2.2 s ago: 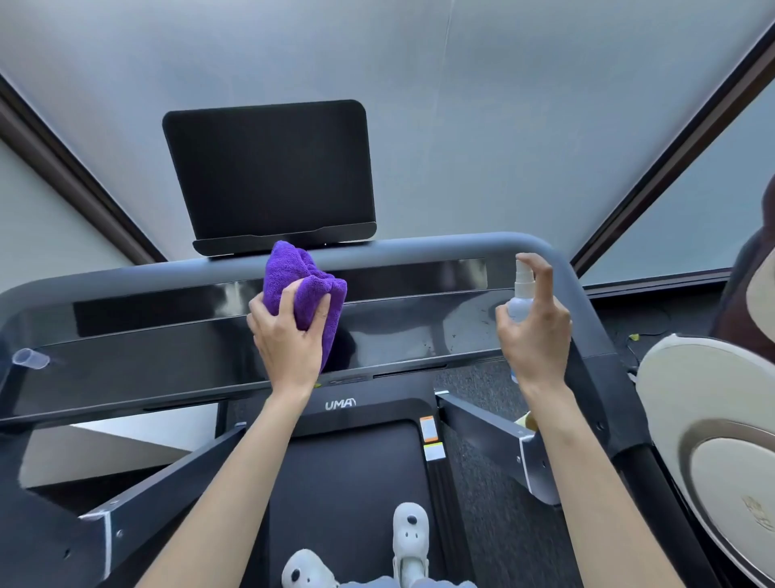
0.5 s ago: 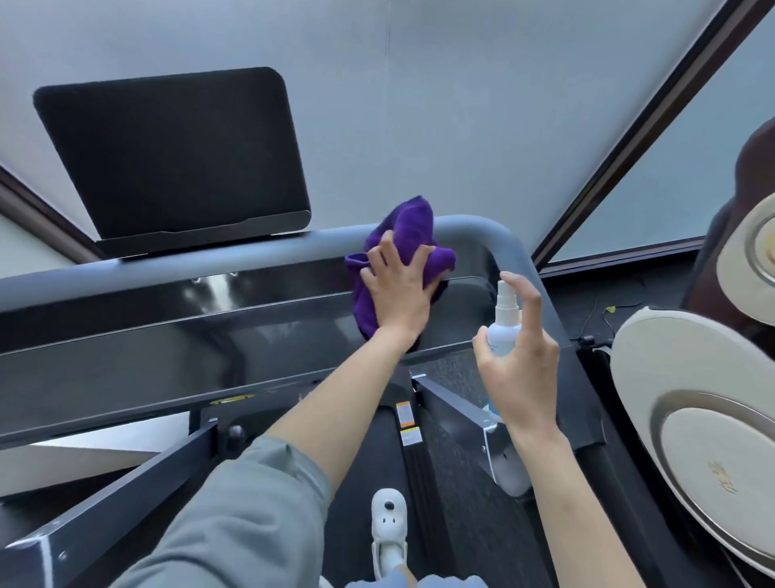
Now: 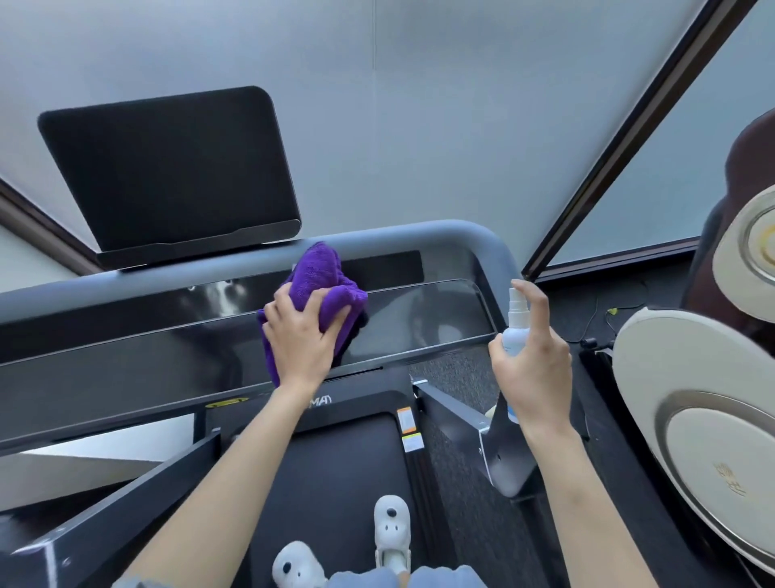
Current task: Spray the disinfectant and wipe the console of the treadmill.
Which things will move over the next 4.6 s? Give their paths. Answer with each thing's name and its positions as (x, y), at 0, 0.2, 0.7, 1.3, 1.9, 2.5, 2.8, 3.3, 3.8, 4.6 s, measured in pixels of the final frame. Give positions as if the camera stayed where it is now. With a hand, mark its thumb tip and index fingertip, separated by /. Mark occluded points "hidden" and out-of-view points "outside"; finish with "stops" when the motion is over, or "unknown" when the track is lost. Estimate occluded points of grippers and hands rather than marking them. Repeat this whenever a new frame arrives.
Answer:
purple cleaning cloth: (315, 303) (312, 304) (376, 291) (338, 290) (369, 290) (365, 293) (366, 293) (374, 286) (496, 247) (521, 307)
small spray bottle: (517, 346) (527, 354) (532, 375) (523, 361) (573, 319) (570, 305) (574, 367) (569, 396) (591, 421) (624, 472)
left hand: (344, 305)/(327, 296) (341, 303)/(324, 292) (418, 290)/(399, 286) (367, 293)/(355, 283) (396, 298)/(387, 284) (395, 302)/(384, 288) (395, 304)/(385, 288) (404, 295)/(393, 281) (535, 264)/(517, 257) (563, 333)/(541, 323)
right hand: (502, 340)/(515, 284) (513, 343)/(527, 293) (517, 359)/(540, 309) (505, 347)/(531, 294) (559, 312)/(582, 249) (560, 290)/(587, 242) (565, 357)/(593, 302) (559, 381)/(596, 327) (573, 397)/(617, 351) (607, 445)/(663, 403)

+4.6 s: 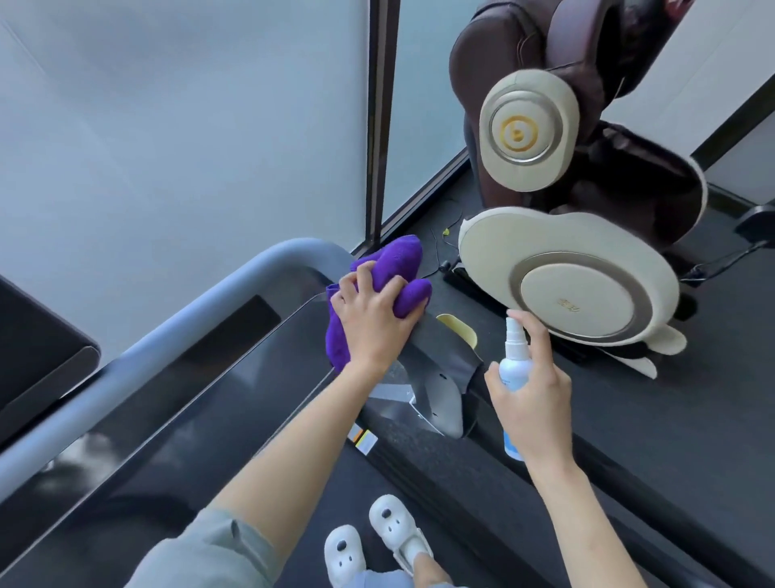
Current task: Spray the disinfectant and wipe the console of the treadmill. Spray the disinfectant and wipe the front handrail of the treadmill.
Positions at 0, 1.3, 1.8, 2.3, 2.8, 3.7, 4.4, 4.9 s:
purple cleaning cloth: (378, 293) (419, 320) (405, 319) (412, 324) (452, 360) (520, 433) (547, 482) (515, 397)
small spray bottle: (516, 381) (562, 444) (617, 479) (626, 484) (697, 557) outside outside outside
left hand: (420, 296)/(400, 297) (471, 334)/(446, 326) (452, 321)/(428, 317) (462, 328)/(435, 323) (502, 369)/(478, 358) (575, 447)/(544, 426) (607, 500)/(561, 464) (589, 402)/(550, 392)
right hand: (496, 367)/(510, 314) (540, 421)/(562, 367) (599, 460)/(620, 401) (608, 464)/(634, 416) (674, 534)/(709, 487) outside outside outside

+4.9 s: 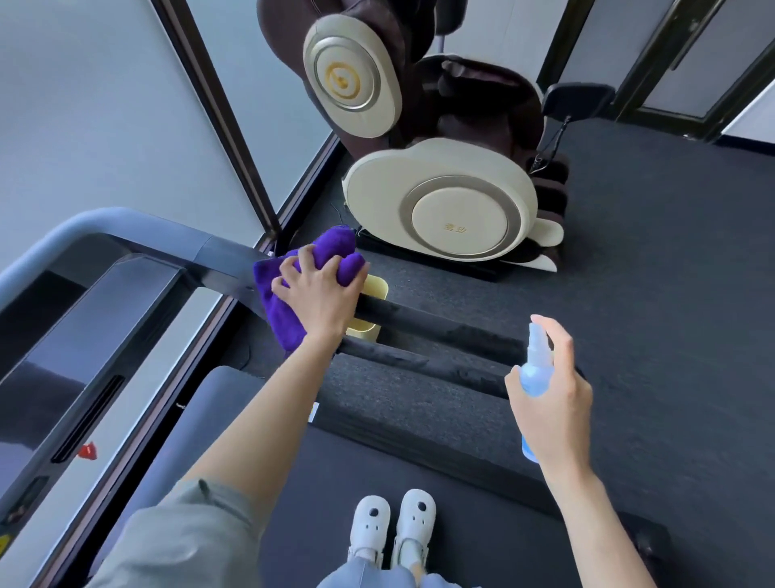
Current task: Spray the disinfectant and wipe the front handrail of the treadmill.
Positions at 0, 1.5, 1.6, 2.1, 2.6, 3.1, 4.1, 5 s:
purple cleaning cloth: (309, 281) (432, 314) (439, 315) (372, 293) (379, 298) (517, 342) (453, 320) (334, 289)
small spray bottle: (536, 384) (543, 378) (540, 371) (533, 375) (566, 360) (664, 365) (623, 354) (434, 291)
left hand: (366, 263)/(346, 271) (492, 317)/(462, 319) (491, 324)/(461, 321) (418, 286)/(395, 299) (420, 295)/(393, 301) (570, 343)/(543, 347) (484, 300)/(467, 305) (373, 274)/(357, 283)
right hand: (520, 372)/(535, 322) (525, 363)/(549, 313) (524, 356)/(544, 306) (518, 361)/(541, 310) (546, 349)/(565, 296) (632, 356)/(651, 305) (594, 346)/(604, 300) (412, 291)/(406, 237)

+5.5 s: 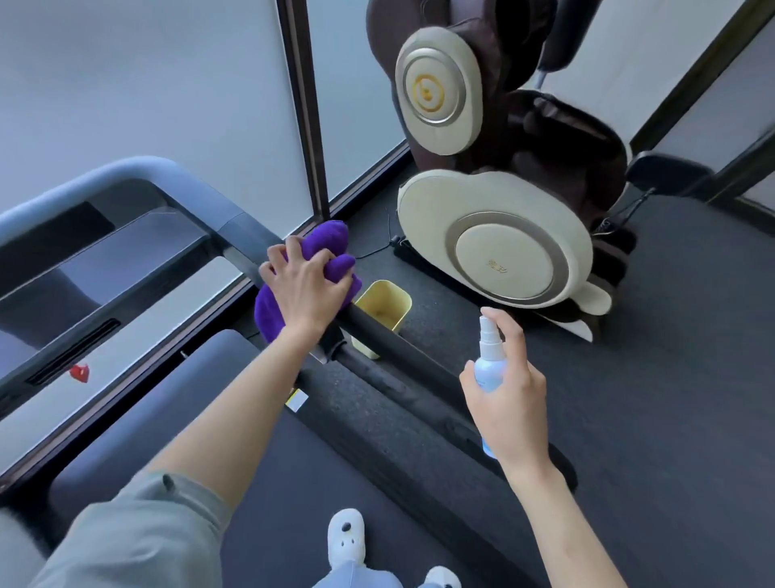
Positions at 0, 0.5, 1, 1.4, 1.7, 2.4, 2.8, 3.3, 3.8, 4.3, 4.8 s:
purple cleaning cloth: (308, 276) (372, 336) (307, 371) (386, 354) (405, 377) (404, 372) (520, 448) (587, 505) (616, 553) (672, 574) (575, 501)
small spray bottle: (492, 379) (465, 366) (472, 425) (546, 437) (574, 400) (508, 348) (570, 358) (617, 375) (587, 399) (588, 414) (594, 409)
left hand: (350, 266)/(331, 268) (416, 328)/(397, 334) (337, 354)/(329, 351) (420, 333)/(401, 333) (434, 348)/(402, 357) (425, 347)/(386, 354) (532, 418)/(508, 439) (579, 473)/(575, 503) (628, 556)/(595, 564) (685, 575)/(653, 586) (568, 460)/(569, 507)
right hand: (471, 364)/(486, 312) (442, 350)/(459, 294) (449, 407)/(457, 350) (522, 422)/(530, 368) (550, 395)/(553, 344) (494, 350)/(491, 330) (554, 366)/(561, 348) (603, 386)/(613, 374) (573, 410)/(588, 409) (574, 427)/(582, 420) (579, 423)/(590, 413)

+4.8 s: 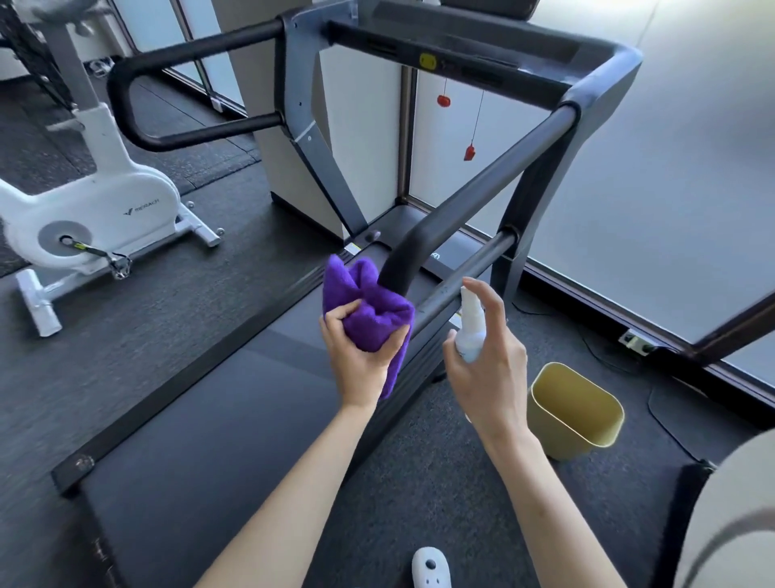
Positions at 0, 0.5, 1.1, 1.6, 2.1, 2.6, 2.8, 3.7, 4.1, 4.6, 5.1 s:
purple cleaning cloth: (369, 315) (379, 277) (370, 312) (375, 327) (400, 399) (429, 381) (449, 367) (415, 306) (428, 295) (467, 262) (433, 289)
small spray bottle: (471, 344) (476, 342) (482, 348) (541, 321) (503, 305) (506, 287) (522, 268) (536, 246) (535, 244) (550, 235) (556, 230)
left hand: (409, 324)/(366, 304) (422, 304)/(378, 273) (412, 331)/(368, 306) (422, 317)/(363, 324) (413, 373)/(364, 399) (445, 357)/(393, 379) (461, 343)/(413, 372) (433, 277)/(412, 293) (449, 278)/(423, 293) (492, 244)/(465, 254) (451, 262)/(429, 281)
right hand: (451, 338)/(466, 282) (453, 332)/(470, 280) (461, 337)/(480, 285) (517, 320)/(524, 272) (497, 308)/(477, 268) (502, 289)/(485, 252) (516, 273)/(501, 238) (524, 254)/(516, 218) (524, 251)/(513, 217) (540, 243)/(530, 206) (543, 238)/(539, 201)

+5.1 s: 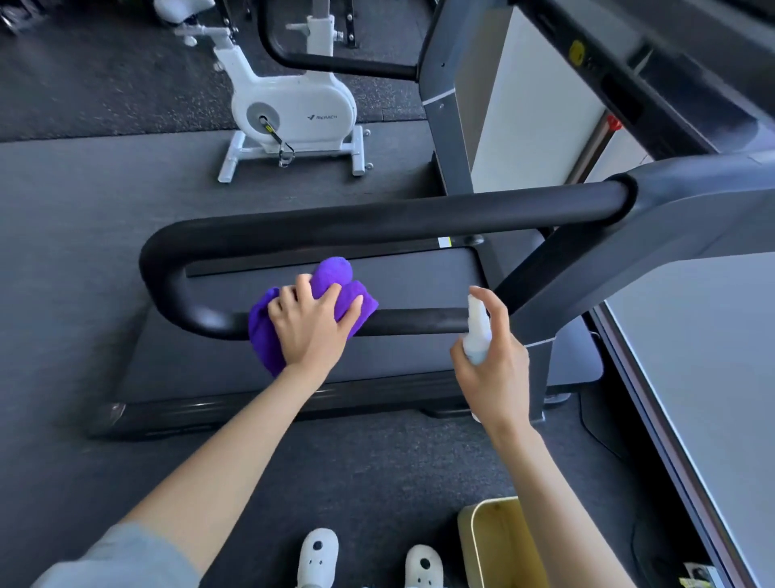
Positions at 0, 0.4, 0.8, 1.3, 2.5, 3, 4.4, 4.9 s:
purple cleaning cloth: (314, 310) (418, 312) (399, 309) (352, 311) (108, 337) (147, 271) (260, 336) (267, 335)
small spray bottle: (477, 347) (507, 363) (520, 370) (484, 364) (407, 359) (401, 358) (411, 363) (412, 360)
left hand: (354, 297)/(329, 301) (443, 338)/(428, 309) (444, 322)/(419, 298) (385, 335)/(365, 309) (135, 344)/(111, 340) (218, 279)/(123, 262) (232, 302)/(226, 335) (247, 297)/(254, 311)
right hand: (464, 345)/(470, 294) (492, 362)/(501, 308) (503, 368)/(519, 314) (472, 361)/(479, 309) (391, 356)/(389, 306) (385, 356)/(384, 305) (395, 358)/(392, 308) (397, 358)/(393, 308)

